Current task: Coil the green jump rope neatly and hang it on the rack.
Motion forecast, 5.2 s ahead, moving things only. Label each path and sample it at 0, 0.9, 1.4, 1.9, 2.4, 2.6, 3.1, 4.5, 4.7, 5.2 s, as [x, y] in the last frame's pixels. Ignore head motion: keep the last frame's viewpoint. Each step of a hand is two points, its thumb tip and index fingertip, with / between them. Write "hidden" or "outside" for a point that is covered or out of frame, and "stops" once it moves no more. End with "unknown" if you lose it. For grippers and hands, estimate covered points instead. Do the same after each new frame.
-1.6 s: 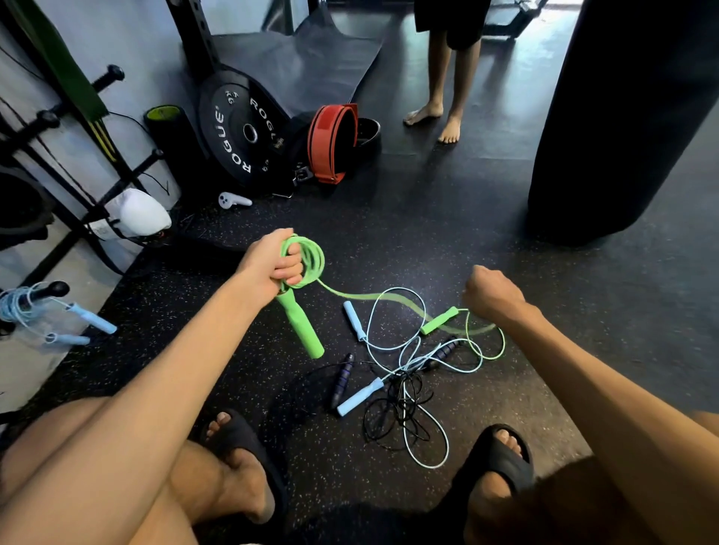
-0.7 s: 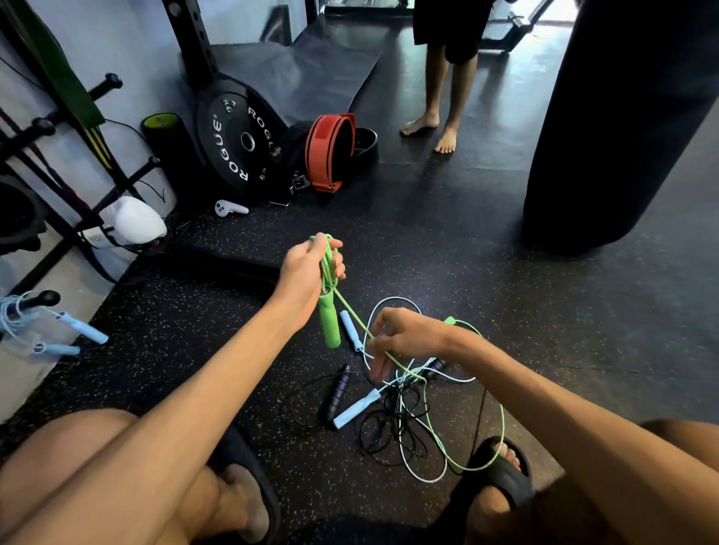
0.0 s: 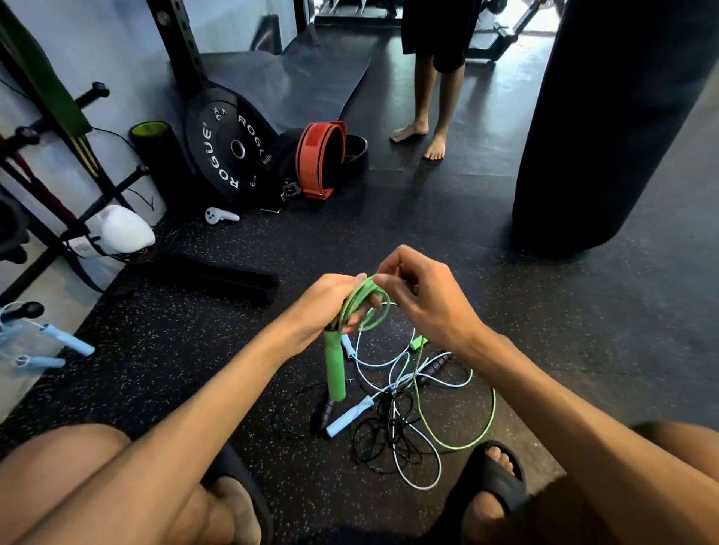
green jump rope: [362, 309] [294, 268] [355, 302] [346, 273] [287, 272] [308, 279] [375, 310] [353, 298] [361, 314] [352, 277]
left hand: [367, 273]/[376, 308] [279, 217]/[305, 228] [369, 267]/[376, 302] [317, 220]/[336, 250] [263, 225]/[289, 233] [305, 236]/[319, 254] [380, 266]/[383, 308] [356, 288]/[351, 312] [375, 278]/[371, 325] [318, 223]/[341, 253]
right hand: [378, 276]/[386, 281] [363, 331]/[370, 334] [391, 260]/[390, 266] [391, 284]/[394, 282] [371, 345]/[381, 345] [368, 308]/[373, 318] [409, 247]/[420, 264] [388, 276]/[393, 280] [403, 262]/[407, 265] [385, 288]/[388, 294]

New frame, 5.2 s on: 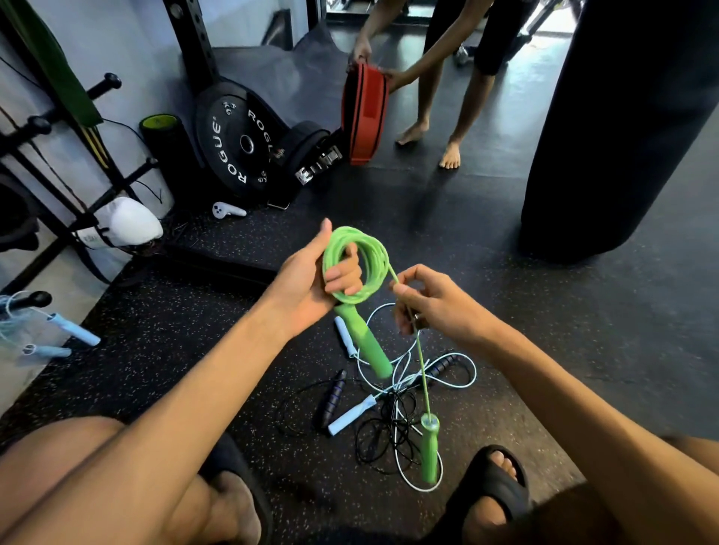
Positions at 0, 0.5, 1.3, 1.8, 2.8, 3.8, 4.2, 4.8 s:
green jump rope: [362, 275] [316, 258] [371, 319] [362, 308] [291, 306] [148, 312] [85, 314] [42, 318]
left hand: [329, 219]/[351, 251] [302, 217]/[319, 225] [392, 281]/[379, 322] [371, 259]/[353, 292] [245, 263]/[265, 280] [104, 300]/[101, 292] [43, 307]/[35, 300] [10, 308]/[2, 302]
right hand: [394, 288]/[397, 294] [373, 343]/[383, 345] [395, 280]/[396, 283] [390, 286]/[389, 287] [303, 272]/[297, 272] [140, 277]/[140, 278] [72, 279]/[75, 282] [58, 298]/[50, 299]

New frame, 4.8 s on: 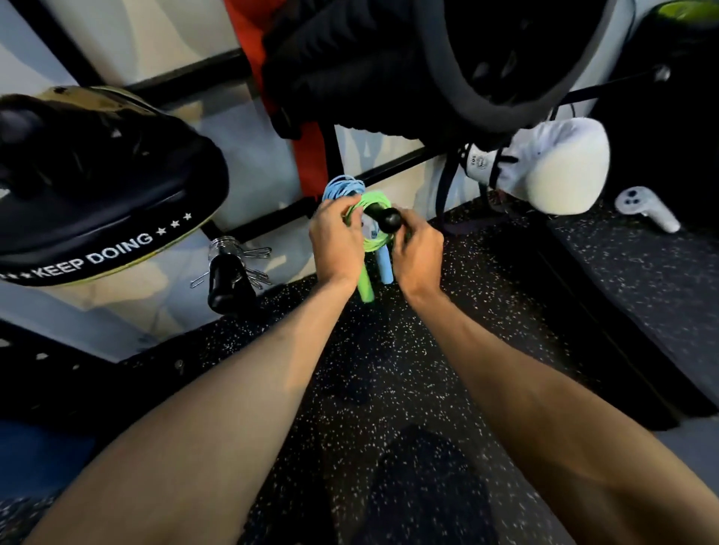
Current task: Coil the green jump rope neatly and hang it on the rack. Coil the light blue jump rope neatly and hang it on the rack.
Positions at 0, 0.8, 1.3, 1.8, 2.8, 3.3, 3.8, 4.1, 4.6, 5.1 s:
left hand: [358, 208]/[356, 196] [371, 314]/[375, 307] outside outside outside outside unknown
right hand: [401, 225]/[394, 218] [471, 328]/[464, 324] outside outside outside outside unknown

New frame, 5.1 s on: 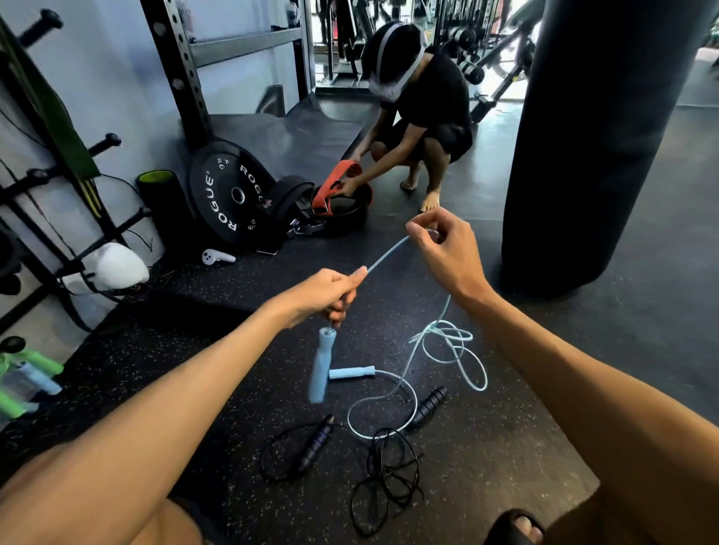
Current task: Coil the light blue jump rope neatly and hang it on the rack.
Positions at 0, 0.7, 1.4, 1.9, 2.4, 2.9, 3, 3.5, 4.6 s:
light blue jump rope: [410, 343] [393, 350] [358, 308] [345, 291] [365, 289] [333, 264] [320, 265] [338, 291] [328, 263]
left hand: [371, 271]/[349, 300] [358, 268]/[352, 297] [297, 233]/[314, 234] [341, 259]/[350, 274] [366, 256]/[373, 276] [308, 224]/[328, 230] [295, 224]/[318, 228] [347, 245]/[352, 268] [318, 225]/[337, 231]
right hand: [413, 225]/[411, 231] [409, 248]/[409, 257] [379, 321]/[384, 323] [376, 277]/[377, 286] [385, 256]/[394, 274] [377, 321]/[386, 327] [376, 328]/[385, 330] [374, 278]/[378, 289] [369, 328]/[378, 324]

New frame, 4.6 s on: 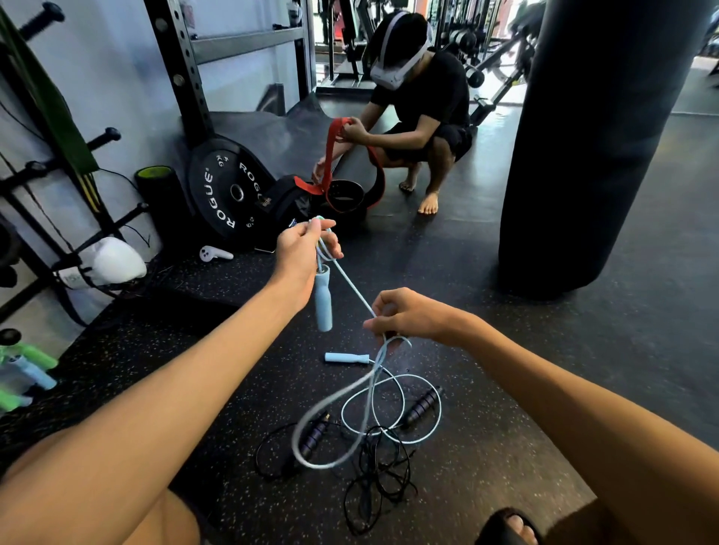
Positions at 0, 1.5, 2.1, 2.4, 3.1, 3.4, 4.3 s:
light blue jump rope: [326, 261] [295, 261] [352, 287] [368, 296] [321, 273] [351, 291] [326, 257]
left hand: [316, 222]/[335, 229] [274, 237]/[272, 247] [352, 254]/[341, 269] [374, 260]/[360, 279] [320, 235]/[331, 247] [359, 270]/[361, 290] [311, 222]/[331, 228]
right hand: [366, 325]/[374, 322] [452, 304]/[455, 305] [393, 300]/[398, 265] [388, 294]/[386, 294] [368, 303]/[374, 308] [380, 274]/[381, 282] [384, 316]/[388, 320]

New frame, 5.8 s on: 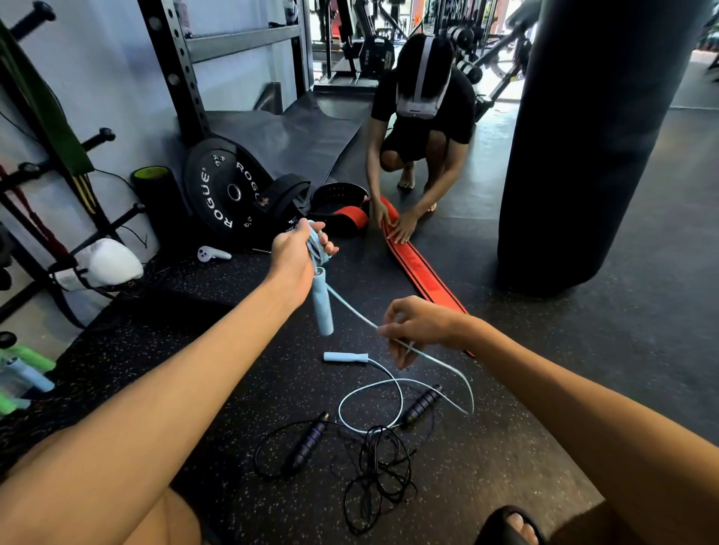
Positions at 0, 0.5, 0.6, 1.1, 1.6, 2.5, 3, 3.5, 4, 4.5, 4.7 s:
light blue jump rope: [319, 258] [349, 298] [364, 308] [365, 278] [334, 285] [366, 282] [347, 292] [379, 322] [351, 275] [345, 292] [349, 289]
left hand: [304, 223]/[324, 231] [364, 272]/[367, 300] [374, 274]/[372, 307] [350, 232]/[360, 259] [335, 248]/[346, 268] [350, 245]/[367, 262] [353, 272]/[358, 290] [386, 280]/[385, 315] [331, 238]/[357, 252] [346, 252]/[358, 282] [349, 249]/[358, 279]
right hand: [380, 328]/[387, 331] [385, 273]/[388, 283] [391, 265]/[393, 276] [392, 283]/[394, 293] [365, 308]/[367, 319] [393, 299]/[394, 309] [372, 311]/[377, 320] [383, 275]/[395, 285] [384, 321]/[389, 335] [375, 301]/[374, 315] [374, 294]/[374, 314]

